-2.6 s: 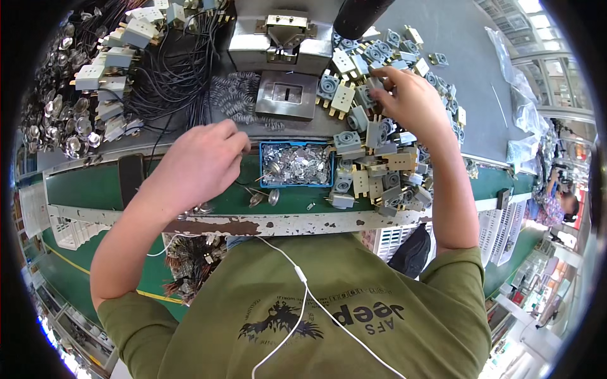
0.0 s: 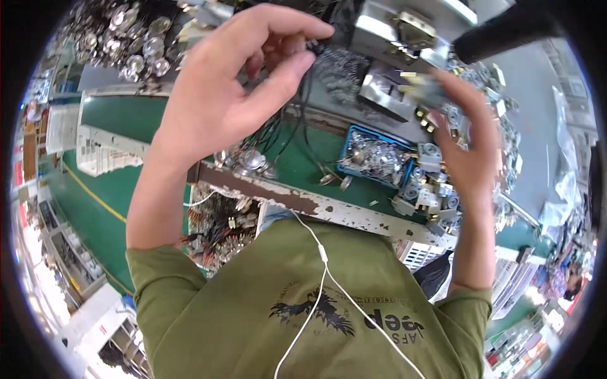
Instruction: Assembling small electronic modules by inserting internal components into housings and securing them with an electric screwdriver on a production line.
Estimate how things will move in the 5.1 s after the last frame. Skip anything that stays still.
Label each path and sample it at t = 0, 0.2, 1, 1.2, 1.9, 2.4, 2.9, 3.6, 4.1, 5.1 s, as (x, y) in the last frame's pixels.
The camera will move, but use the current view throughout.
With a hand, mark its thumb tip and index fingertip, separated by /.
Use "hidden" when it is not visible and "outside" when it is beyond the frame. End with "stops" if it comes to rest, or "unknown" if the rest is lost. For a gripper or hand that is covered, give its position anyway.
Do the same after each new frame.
grey switch housing with brass terminals: (424, 90) (392, 87) (398, 87) stops
round metal capsule with black lead: hidden hidden hidden (301, 180) (411, 182) hidden hidden (421, 121) (430, 113) (394, 129)
small coil spring: (314, 46) (310, 50) (274, 72) (258, 80) (368, 64) hidden hidden (393, 105) (390, 112) (383, 126)
left hand: (290, 60)/(311, 25) (298, 67)/(315, 34) (261, 86)/(282, 61) (245, 91)/(262, 71) (353, 63)/(365, 53) (378, 84)/(392, 81) (359, 127)/(379, 118) (371, 106)/(374, 96) (366, 106)/(373, 94) (371, 126)/(362, 103)
right hand: (432, 114)/(441, 72) (399, 100)/(401, 89) (303, 161)/(292, 149) (328, 169)/(317, 152) (392, 133)/(367, 125) (378, 143)/(355, 129) (407, 152)/(388, 122) (423, 119)/(411, 93) (424, 123)/(427, 95) (392, 140)/(382, 117)

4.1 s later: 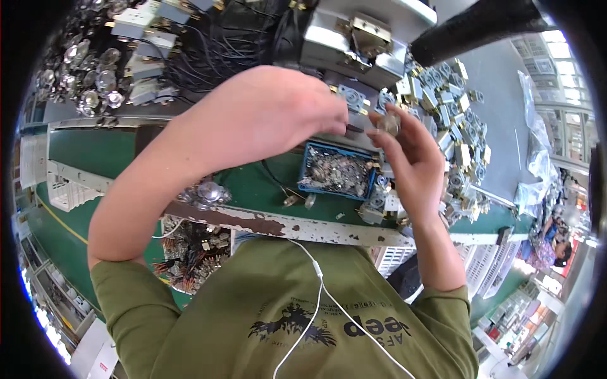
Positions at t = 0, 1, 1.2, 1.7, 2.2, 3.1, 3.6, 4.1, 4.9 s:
black electric screwdriver: (474, 30) (474, 30) (474, 30) (474, 30) (474, 30) (487, 55) (490, 30) (490, 23) (494, 67)
round metal capsule with black lead: (388, 124) (352, 145) (361, 139) (350, 151) (366, 101) (345, 97) (348, 100) stops
small coil spring: (345, 129) (339, 143) (347, 136) (338, 149) hidden hidden hidden hidden hidden
left hand: (320, 125)/(326, 112) (328, 145)/(316, 123) (332, 149)/(320, 128) (325, 154)/(315, 133) (346, 115)/(361, 90) (327, 104)/(344, 88) (329, 107)/(345, 90) (333, 108)/(348, 92) (331, 105)/(346, 88)
right hand: (382, 134)/(384, 104) (350, 155)/(338, 133) (354, 163)/(344, 131) (348, 166)/(340, 136) (438, 120)/(447, 80) (518, 22)/(534, 23) outside outside (475, 4)/outside

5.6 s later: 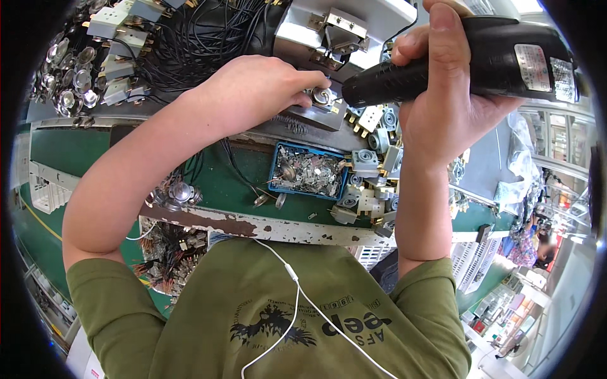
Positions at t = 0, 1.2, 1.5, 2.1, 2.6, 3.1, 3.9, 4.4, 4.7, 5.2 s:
grey switch housing with brass terminals: (324, 99) (324, 99) (324, 99) (324, 99) (324, 99) (324, 99) (324, 99) (324, 99) (328, 106) (328, 124)
black electric screwdriver: (465, 63) (431, 90) (493, 78) outside (473, 16) (437, 36) (364, 32) (358, 12) (472, 54) (482, 61)
round metal capsule with black lead: (322, 96) (320, 95) (320, 95) (320, 95) (320, 95) (320, 95) (320, 95) (320, 95) (320, 106) (312, 105)
left hand: (304, 103)/(313, 85) (308, 167)/(318, 162) (309, 178)/(307, 176) (311, 181)/(318, 172) (296, 100)/(297, 94) (288, 103)/(291, 96) (300, 103)/(301, 81) (302, 100)/(295, 82) (301, 112)/(324, 94) (296, 116)/(321, 99)
right hand: (420, 9)/(436, 9) (426, 42)/(453, 35) outside/(520, 4) outside unknown

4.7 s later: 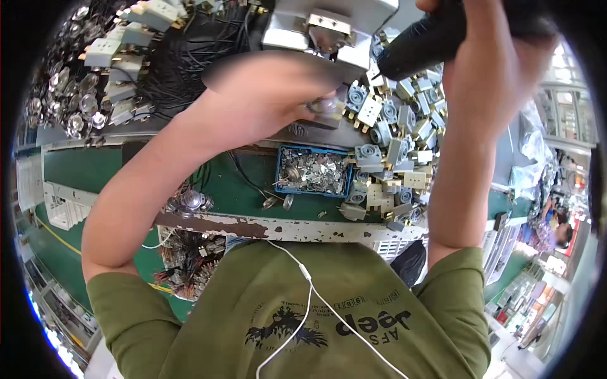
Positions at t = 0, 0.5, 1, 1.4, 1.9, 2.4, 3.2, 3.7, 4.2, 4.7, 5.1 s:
grey switch housing with brass terminals: (325, 106) (326, 121) (318, 114) (313, 115) (309, 112) (314, 101) (307, 104) hidden hidden hidden hidden
black electric screwdriver: (455, 33) (468, 40) stops
round metal capsule with black lead: (319, 106) (309, 106) (299, 107) (293, 107) (290, 106) (296, 98) (283, 103) hidden hidden hidden hidden
left hand: (302, 114)/(323, 94) (298, 118)/(320, 99) (279, 111)/(304, 88) (272, 110)/(297, 85) (274, 110)/(297, 85) (281, 105)/(303, 77) (279, 113)/(302, 79) (280, 109)/(304, 71) unknown
right hand: outside (366, 268)/(341, 268) (317, 218)/(314, 204) (312, 222)/(317, 207) (307, 226)/(300, 210) (317, 232)/(312, 219) (317, 231)/(315, 216) (314, 228)/(314, 213) (312, 227)/(310, 216) stops

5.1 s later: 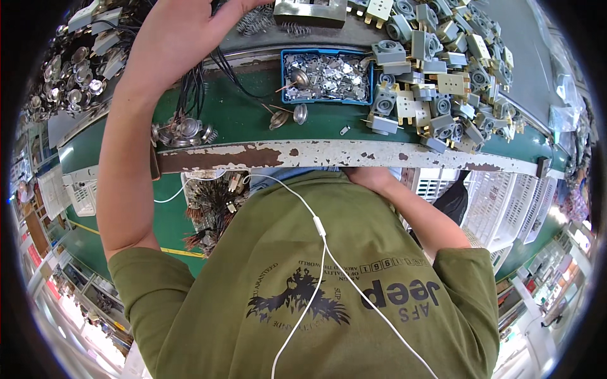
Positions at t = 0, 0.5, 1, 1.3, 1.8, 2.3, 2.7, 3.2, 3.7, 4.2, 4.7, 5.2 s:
left hand: (253, 2)/outside (254, 6)/outside (241, 8)/outside (251, 6)/outside (248, 7)/outside (117, 33)/(100, 19) (158, 73)/(149, 45) (213, 147)/(212, 140) (221, 151)/(225, 145) (251, 35)/(254, 18) outside outside
right hand: (340, 163)/(335, 153) (338, 164)/(334, 153) (338, 164)/(334, 154) (339, 163)/(336, 152) (342, 163)/(340, 153) (388, 206)/(365, 184) (403, 107)/(372, 69) (436, 28)/outside (412, 25)/outside (353, 38)/(336, 15) unknown

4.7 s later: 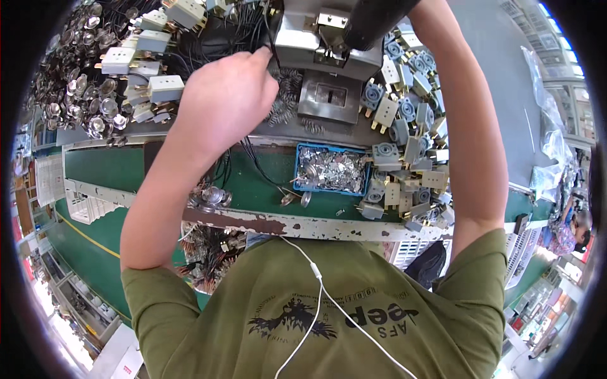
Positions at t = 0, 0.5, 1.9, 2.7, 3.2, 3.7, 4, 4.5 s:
small coil spring: hidden hidden (285, 83) (202, 84) (208, 79) (213, 74) (216, 71) (261, 101)
left hand: (264, 74)/(260, 61) (267, 77)/(265, 59) (266, 95)/(272, 79) (203, 96)/(209, 74) (214, 133)/(225, 114) (209, 78)/(227, 61) (217, 81)/(221, 56) (259, 110)/(263, 92)
right hand: outside outside (304, 94)/(292, 69) (286, 161)/(285, 129) (310, 167)/(311, 159) (329, 166)/(325, 156) (306, 195)/(306, 184) (313, 188)/(313, 184)

